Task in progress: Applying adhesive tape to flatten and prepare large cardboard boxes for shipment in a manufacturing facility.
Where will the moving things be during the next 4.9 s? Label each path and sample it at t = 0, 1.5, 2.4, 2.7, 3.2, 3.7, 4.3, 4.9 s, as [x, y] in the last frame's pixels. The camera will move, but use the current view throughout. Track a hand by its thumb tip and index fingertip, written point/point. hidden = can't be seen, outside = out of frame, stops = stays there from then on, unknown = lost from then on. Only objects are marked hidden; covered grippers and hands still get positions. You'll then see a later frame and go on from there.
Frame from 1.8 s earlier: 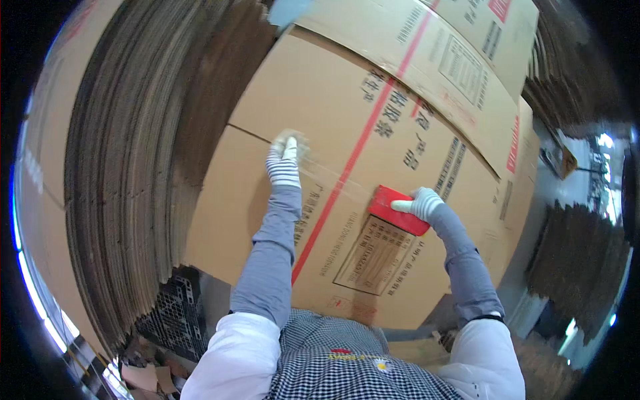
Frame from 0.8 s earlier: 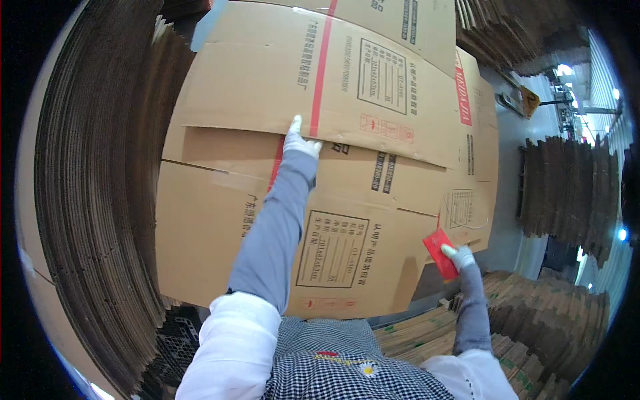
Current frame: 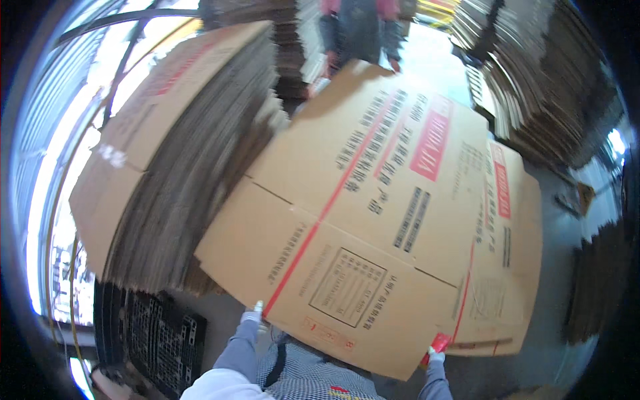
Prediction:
red tape dispenser: [438, 346] [173, 300] [138, 219] [144, 228] [135, 264] [194, 322] outside outside
flattened printed cardboard box: [355, 200] [148, 151] [151, 126] [142, 137] [140, 148] [147, 108] stops
flattened printed cardboard box: [490, 245] [490, 245] [490, 245] [490, 245] [490, 245] [490, 245] [490, 245] [474, 267]
left hand: [264, 301]/[260, 308] [73, 240]/[76, 235] [83, 240]/[81, 234] [92, 253]/[87, 241] [94, 276]/[90, 264] [160, 322]/[165, 318] [384, 345]/[377, 340] [406, 329]/[397, 327]
right hand: [427, 348]/[436, 346] [169, 304]/[179, 293] [131, 228]/[147, 220] [137, 235]/[149, 226] [128, 272]/[141, 262] [186, 330]/[196, 317] outside outside/[385, 399]

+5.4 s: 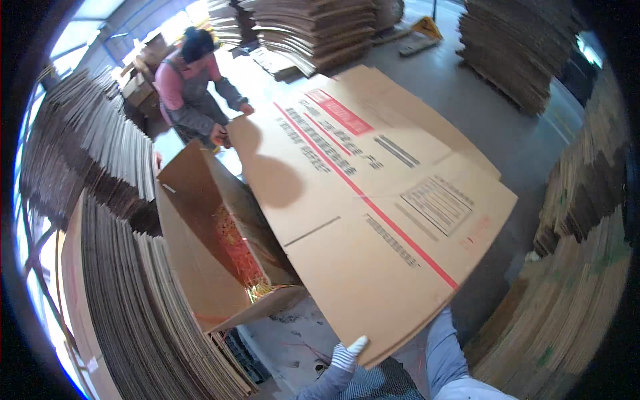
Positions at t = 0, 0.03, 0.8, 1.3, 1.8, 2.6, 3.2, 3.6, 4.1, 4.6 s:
red tape dispenser: hidden hidden hidden [333, 367] [383, 354] [330, 398] [321, 377] [323, 382] [364, 334] [409, 345]
flattened printed cardboard box: [365, 205] [364, 207] [385, 191] [248, 285] [264, 283] [253, 332] [253, 332] [257, 316] [253, 314] [258, 323]
left hand: [363, 336]/[361, 329] [363, 338]/[361, 331] [337, 355]/[317, 335] [267, 369]/[267, 361] [286, 356]/[294, 357] [292, 396]/[318, 385] [263, 383]/[257, 383] [259, 378]/[266, 376] [257, 378]/[264, 375] [272, 369]/[262, 375]
right hand: [435, 277]/[429, 272] [437, 275]/[431, 269] [413, 341]/[419, 315] [339, 383]/[338, 362] [386, 361]/[384, 351] outside/[335, 393] [319, 382]/[327, 368] [329, 386]/[335, 372] [364, 347]/[366, 340] [410, 354]/[419, 339]

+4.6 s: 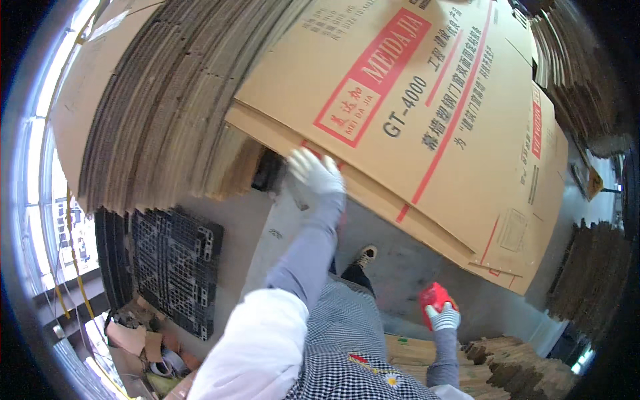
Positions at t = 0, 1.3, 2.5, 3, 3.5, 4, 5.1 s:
red tape dispenser: [436, 301] [458, 264] [362, 202] [436, 258] [462, 256] [453, 202] [449, 204]
flattened printed cardboard box: [410, 100] [418, 93] [392, 91] [404, 94] [400, 91] [408, 93] [423, 66]
left hand: [324, 155]/[299, 147] [349, 176]/[348, 183] [280, 135]/[270, 126] [271, 139]/[264, 146] [268, 139]/[271, 150] [307, 130]/[279, 130] [244, 134]/[259, 128]
right hand: [428, 311]/[447, 306] [472, 272]/[460, 258] [359, 204]/[384, 201] [428, 258]/[446, 256] [460, 263]/[474, 258] [436, 217]/[457, 201] [437, 222]/[458, 207]

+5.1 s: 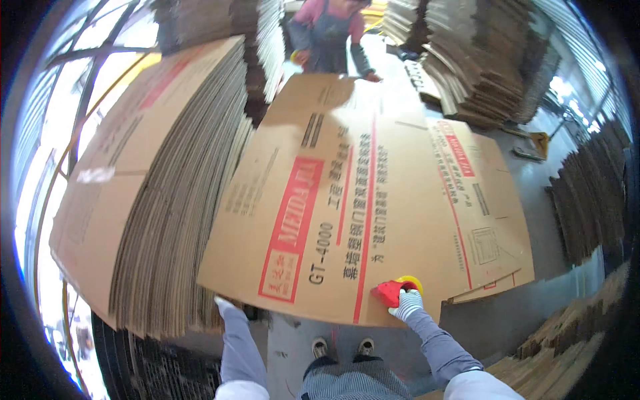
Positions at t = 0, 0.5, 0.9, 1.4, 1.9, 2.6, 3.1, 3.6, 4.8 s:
red tape dispenser: [396, 291] [408, 336] [433, 371] [452, 344] hidden hidden hidden [497, 385] [455, 387]
flattened printed cardboard box: [330, 195] [350, 178] [346, 179] [331, 183] [339, 168] [336, 236] [330, 240] [331, 244] [326, 215]
left hand: [216, 295]/[225, 286] [265, 289]/[277, 285] [252, 290]/[263, 286] [269, 293]/[280, 290] [292, 265]/[293, 262] outside outside outside [281, 399]/[275, 385]
right hand: [392, 310]/[405, 289] [398, 341]/[404, 338] [430, 368]/[428, 366] [451, 342]/[451, 338] [465, 301]/[463, 301] [461, 373]/[459, 368] outside/[476, 398] [481, 389]/[483, 387] [453, 378]/[457, 377]

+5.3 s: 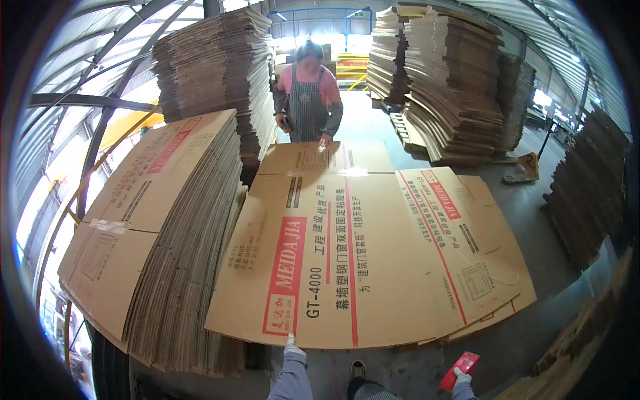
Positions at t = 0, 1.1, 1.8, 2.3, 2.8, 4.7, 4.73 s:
red tape dispenser: [460, 370] outside [447, 347] [382, 276] [342, 241] [339, 249] [337, 248]
flattened printed cardboard box: [325, 240] [332, 235] [329, 259] [318, 254] stops
left hand: [289, 333]/[293, 330] [379, 343]/[373, 318] [379, 359]/[382, 339] [338, 261]/[377, 262] [278, 240]/[276, 241] [317, 244]/[330, 242] [316, 244]/[329, 243]
right hand: [456, 367]/[461, 366] outside [455, 339]/[448, 342] [388, 283]/[384, 277] [340, 239]/[347, 240] [341, 247]/[345, 246] [339, 246]/[343, 247]

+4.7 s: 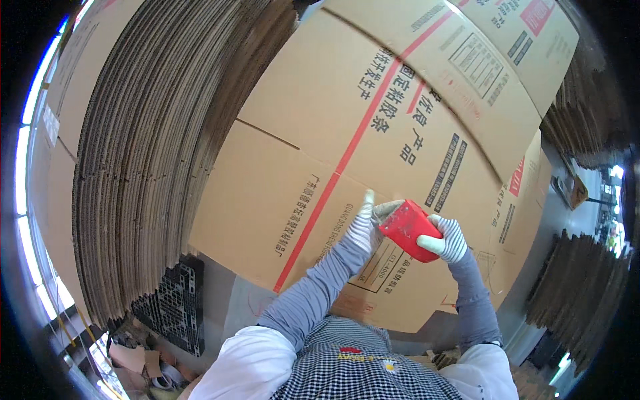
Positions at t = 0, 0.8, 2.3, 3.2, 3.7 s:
red tape dispenser: [411, 230] [410, 211] [439, 313] [305, 366] [131, 359]
flattened printed cardboard box: [360, 155] [364, 162] [387, 116] [202, 88] hidden
left hand: [383, 199]/[402, 204] [306, 150]/[311, 149] [276, 262]/[276, 259] [177, 391]/[163, 372] unknown
right hand: [417, 241]/[418, 226] [412, 209]/[420, 207] [434, 312]/[440, 314] [409, 341]/[400, 326] [130, 371]/[126, 347]

